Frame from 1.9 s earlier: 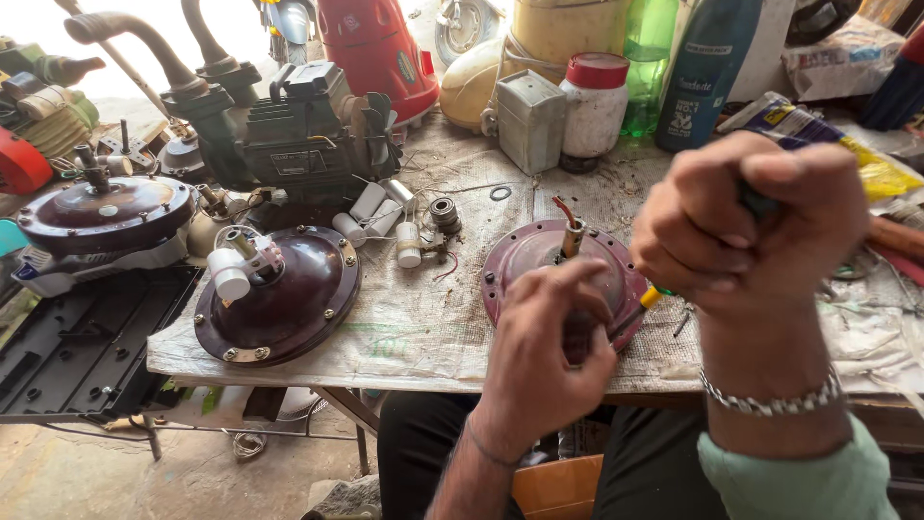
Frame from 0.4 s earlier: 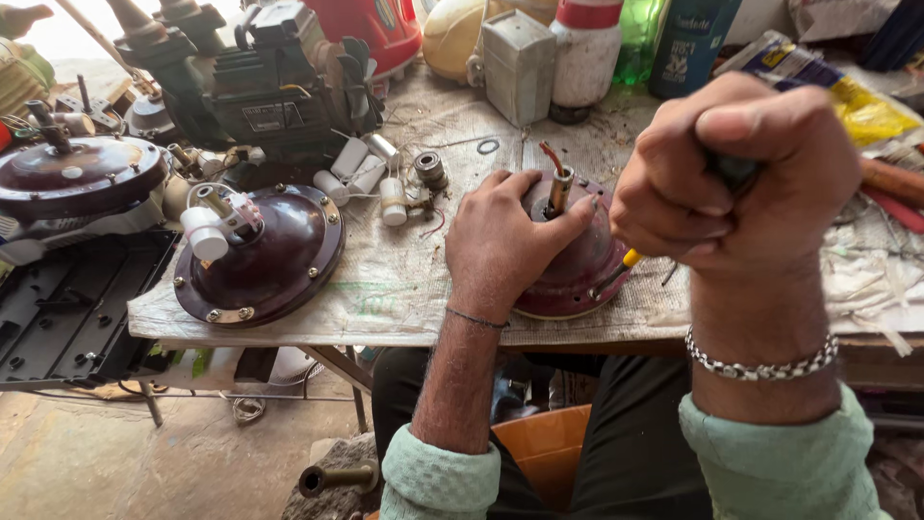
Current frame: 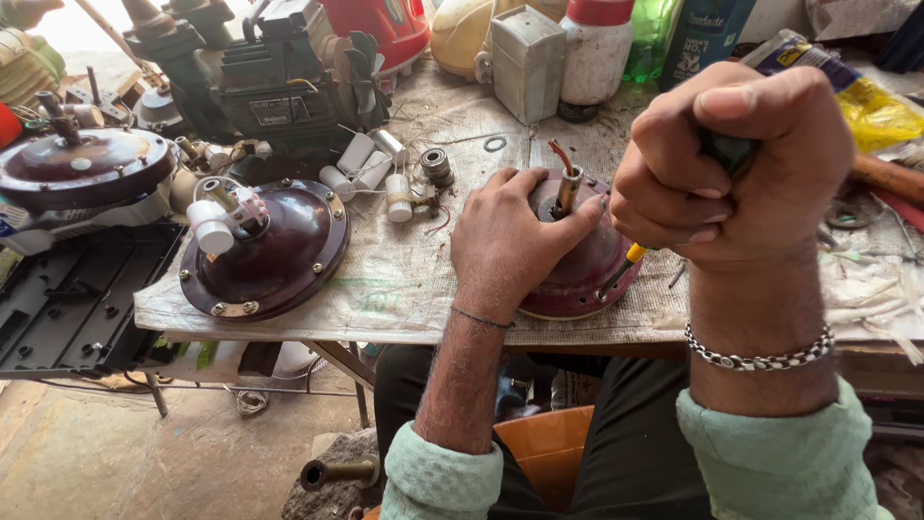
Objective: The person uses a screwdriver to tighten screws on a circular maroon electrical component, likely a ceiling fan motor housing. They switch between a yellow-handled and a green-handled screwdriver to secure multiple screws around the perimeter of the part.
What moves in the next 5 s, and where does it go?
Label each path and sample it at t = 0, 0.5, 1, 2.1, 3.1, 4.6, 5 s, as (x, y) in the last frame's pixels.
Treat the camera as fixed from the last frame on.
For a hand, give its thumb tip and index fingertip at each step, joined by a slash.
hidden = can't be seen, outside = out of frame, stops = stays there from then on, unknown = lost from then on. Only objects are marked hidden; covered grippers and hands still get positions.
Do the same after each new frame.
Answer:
green-handled screwdriver with yellow collar: (637, 251) (646, 252) (800, 388) (901, 380) outside (631, 234) (634, 252)
left hand: (603, 208)/(543, 176) (595, 204)/(540, 185) (589, 204)/(536, 191) (584, 205)/(531, 190) (578, 199)/(529, 188) (591, 205)/(541, 187) (590, 211)/(539, 191)
right hand: (730, 91)/(734, 185) (765, 98)/(722, 187) outside/(853, 416) outside/(910, 410) outside/(889, 416) (707, 66)/(702, 152) (731, 121)/(721, 198)

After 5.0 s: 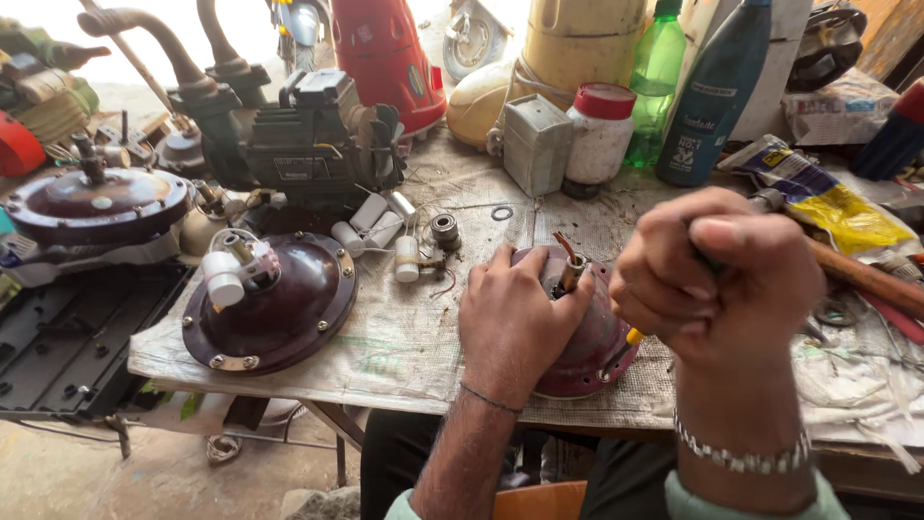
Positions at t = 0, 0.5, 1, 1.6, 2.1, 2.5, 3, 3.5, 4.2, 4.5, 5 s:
maroon fan motor housing with bare shaft: (566, 321) (552, 314) (565, 320) (564, 312) (562, 315) (564, 314) (572, 316) (561, 316) (545, 313) (546, 310) (549, 305)
green-handled screwdriver with yellow collar: (635, 335) (655, 298) (631, 304) (629, 322) (607, 318) (612, 325) (657, 329) (688, 312) (677, 278) stops
wooden-handled ball-peen hammer: (849, 272) (849, 272) (849, 272) (849, 272) (849, 272) (849, 272) (849, 272) (849, 272) (845, 272) (848, 264) (901, 372)
left hand: (590, 283)/(541, 258) (594, 359)/(505, 248) (633, 391)/(550, 278) (610, 392)/(578, 361) (586, 378)/(580, 362) (594, 283)/(555, 222) (598, 280)/(559, 254) (567, 272)/(571, 252) (592, 271)/(509, 223) (585, 267)/(514, 267) (584, 249)/(522, 252)
right hand: (729, 225)/(719, 291) (703, 202)/(716, 180) (643, 281)/(699, 178) (645, 298)/(684, 181) (614, 304)/(618, 193) (695, 204)/(642, 214) (803, 205)/(765, 259) (777, 274)/(779, 228) (827, 288)/(870, 254) (836, 294)/(900, 291) (880, 453)/(855, 437)

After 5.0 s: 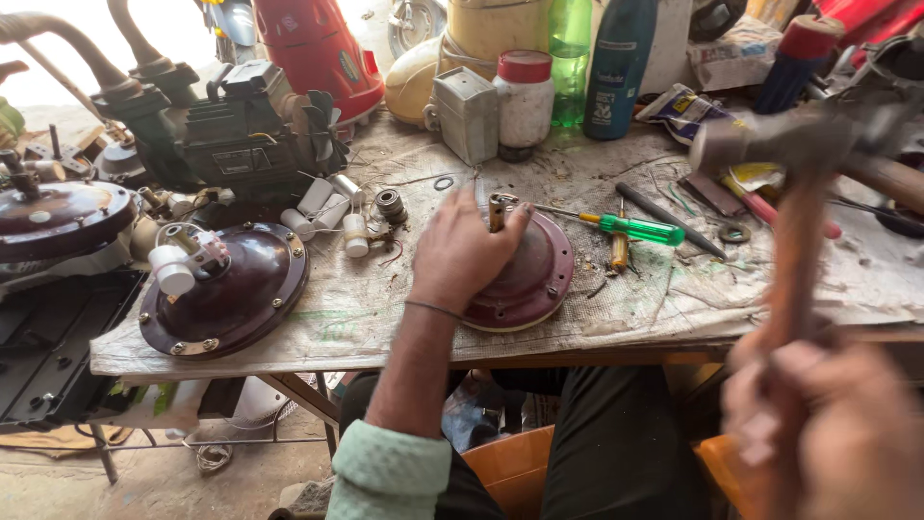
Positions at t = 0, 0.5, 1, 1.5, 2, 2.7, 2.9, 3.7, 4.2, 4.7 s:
green-handled screwdriver with yellow collar: (606, 222) (606, 222) (606, 222) (606, 222) (606, 222) (593, 219) (575, 243) (556, 252) (516, 233) (607, 205)
wooden-handled ball-peen hammer: (794, 274) (643, 359) (676, 347) (747, 240) (728, 211) (743, 224) (753, 231) stops
left hand: (526, 209)/(473, 221) (504, 215)/(485, 238) (497, 216)/(482, 238) (499, 226)/(507, 206) (516, 230)/(506, 221) (525, 230)/(504, 222) (527, 247)/(484, 214) (539, 228)/(473, 183) (525, 239)/(476, 224) (480, 358)/(438, 253)
right hand: (791, 350)/(773, 342) (639, 390)/(622, 370) (667, 374)/(650, 361) (734, 262)/(742, 225) (674, 238)/(672, 189) (620, 186)/(647, 94) (586, 216)/(608, 103) (577, 124)/(540, 147) (523, 165)/(514, 211) (637, 187)/(675, 88)

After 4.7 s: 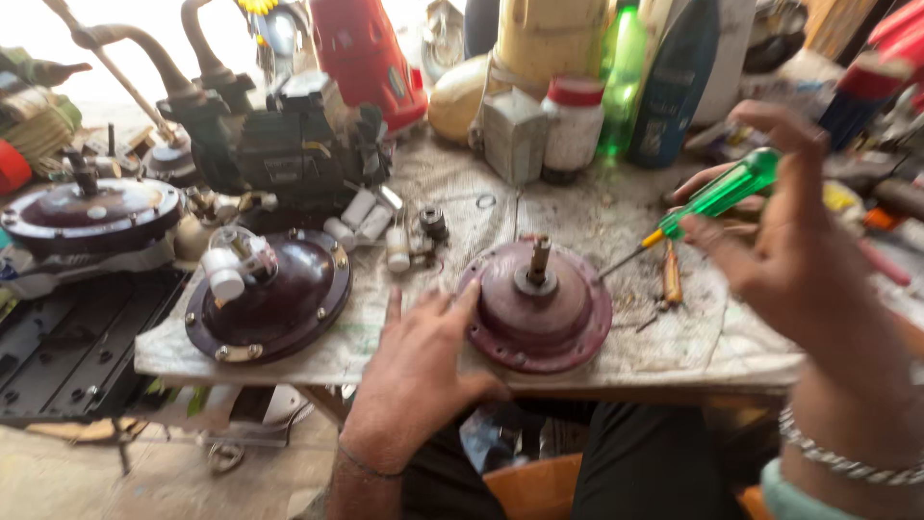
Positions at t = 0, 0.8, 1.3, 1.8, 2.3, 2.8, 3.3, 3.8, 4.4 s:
maroon fan motor housing with bare shaft: (536, 306) (544, 299) (543, 296) (546, 294) (540, 299) (540, 309) (545, 307) (536, 302) (521, 285)
green-handled screwdriver with yellow collar: (657, 237) (623, 299) (627, 291) (621, 283) (600, 293) (610, 307) (634, 285) (683, 247) (683, 247)
wooden-handled ball-peen hammer: (839, 282) (839, 282) (839, 282) (839, 282) (839, 282) (839, 282) (839, 282) (778, 259) (800, 227)
left hand: (512, 383)/(474, 272) (582, 373)/(586, 335) (592, 354)/(588, 334) (591, 357)/(589, 334) (575, 365)/(576, 340) (561, 266)/(535, 261) (562, 254)/(554, 221) (553, 259)/(542, 244) (505, 239)/(485, 226)
right hand: (689, 220)/(740, 124) (648, 285)/(679, 177) (659, 260)/(673, 173) (647, 246)/(638, 154) (610, 267)/(603, 170) (673, 165)/(653, 236) (708, 178)/(693, 170) (745, 278)/(781, 251) (810, 244)/(817, 252)

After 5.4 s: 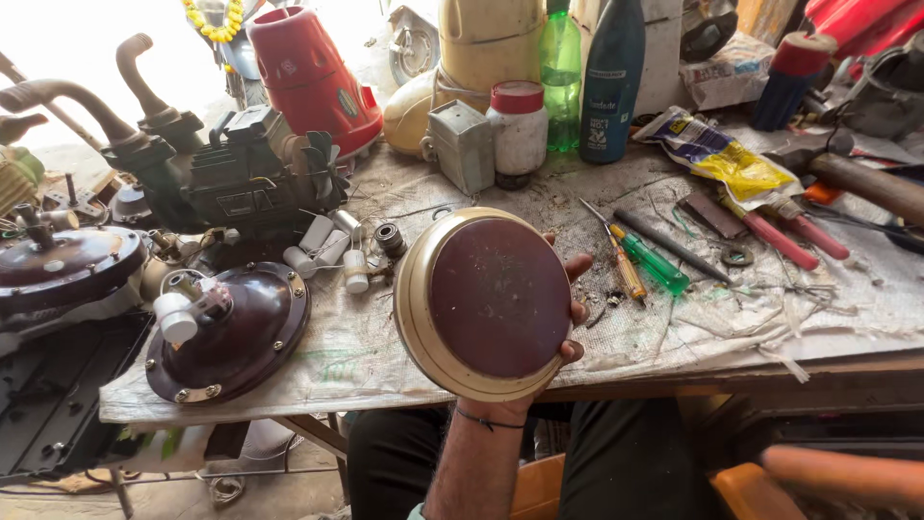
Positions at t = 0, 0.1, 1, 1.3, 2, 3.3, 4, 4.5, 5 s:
maroon fan motor housing with bare shaft: (484, 303) (490, 297) (487, 307) (507, 300) (518, 301) (521, 302) (521, 301) (521, 298) (514, 299)
wooden-handled ball-peen hammer: (845, 474) (687, 376) (782, 213) (756, 233) (758, 251) stops
left hand: (464, 285)/(541, 259) (469, 282)/(544, 258) (431, 269)/(489, 238) (495, 266)/(453, 226) (534, 314)/(454, 239) (538, 313)/(457, 243) (540, 313)/(457, 245) (542, 311)/(462, 241) (531, 307)/(457, 241)
right hand: (748, 434)/(734, 385) (699, 424)/(689, 385) (775, 252)/(794, 238) (716, 230)/(730, 198) (506, 269)/(500, 247) (500, 273)/(505, 254) (508, 273)/(509, 253) (590, 277)/(589, 231) (689, 261)/(718, 250)

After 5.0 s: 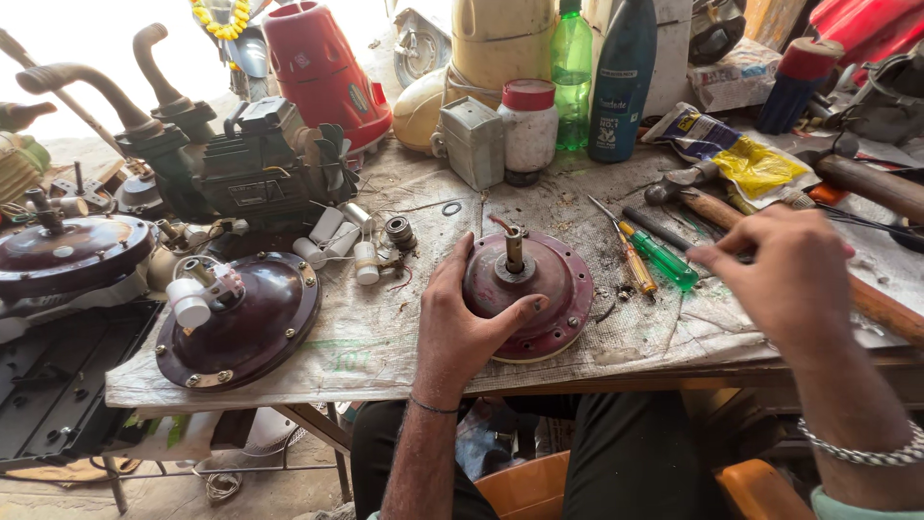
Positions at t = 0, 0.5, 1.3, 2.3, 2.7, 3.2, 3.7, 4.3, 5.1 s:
maroon fan motor housing with bare shaft: (521, 295) (521, 295) (516, 295) (518, 292) (519, 293) (522, 303) (541, 315) (516, 315) (525, 302)
green-handled screwdriver with yellow collar: (635, 238) (642, 228) (594, 265) (587, 262) (588, 264) (588, 262) (560, 233) (621, 227) (583, 272)
left hand: (539, 303)/(465, 237) (526, 293)/(485, 250) (564, 325)/(559, 235) (568, 318)/(563, 231) (565, 320)/(563, 236) (550, 265)/(513, 245) (555, 279)/(525, 248) (537, 404)/(463, 264) (586, 354)/(547, 316)
right hand: (694, 261)/(722, 251) (674, 255)/(694, 236) (613, 239)/(636, 145) (620, 222)/(614, 137) (596, 229)/(605, 147) (602, 145)/(598, 210) (678, 195)/(657, 255) (646, 216)/(686, 128) (602, 254)/(631, 147)

